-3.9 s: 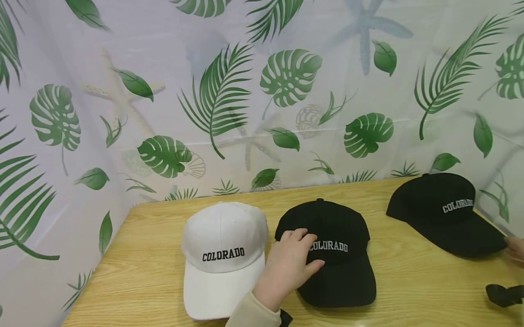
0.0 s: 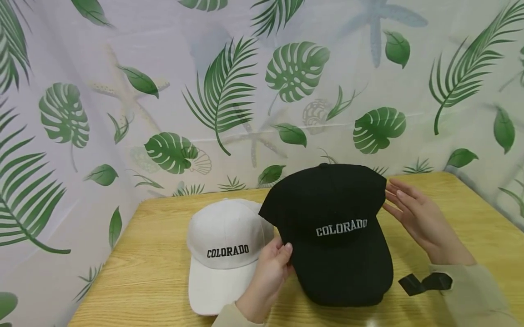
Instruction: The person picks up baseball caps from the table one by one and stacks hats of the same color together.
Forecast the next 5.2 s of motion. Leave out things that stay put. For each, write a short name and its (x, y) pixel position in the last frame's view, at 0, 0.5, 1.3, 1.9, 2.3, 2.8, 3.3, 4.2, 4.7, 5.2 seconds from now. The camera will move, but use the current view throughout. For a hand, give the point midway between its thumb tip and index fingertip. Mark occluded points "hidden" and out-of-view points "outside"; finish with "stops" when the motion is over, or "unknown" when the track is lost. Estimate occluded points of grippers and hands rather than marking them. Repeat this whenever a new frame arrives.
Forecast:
black Colorado baseball cap: (332, 227) (341, 246) (342, 246) (342, 239) (338, 246) (336, 252) (336, 255) (337, 237) (334, 241) (333, 240)
left hand: (301, 231) (311, 245) (307, 245) (308, 248) (312, 252) (309, 254) (312, 253) (311, 254) (313, 252) (313, 250)
right hand: (389, 186) (381, 200) (381, 210) (372, 209) (375, 219) (370, 221) (345, 202) (354, 193) (352, 198) (347, 194)

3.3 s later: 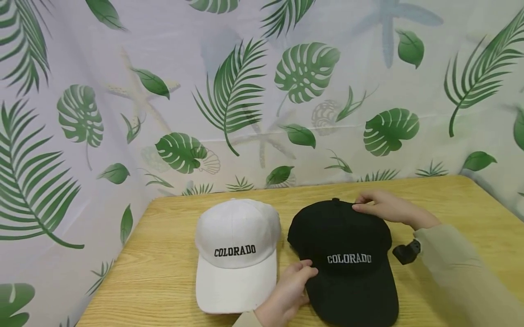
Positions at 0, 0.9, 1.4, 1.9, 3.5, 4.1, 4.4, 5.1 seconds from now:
black Colorado baseball cap: (344, 258) (346, 240) (342, 244) (342, 243) (346, 251) (344, 256) (343, 259) hidden
left hand: (320, 256) (318, 256) (321, 254) (321, 253) (367, 301) (323, 205) (318, 207) unknown
right hand: (355, 205) (364, 196) (361, 200) (357, 197) (352, 199) (345, 198) (347, 198) unknown

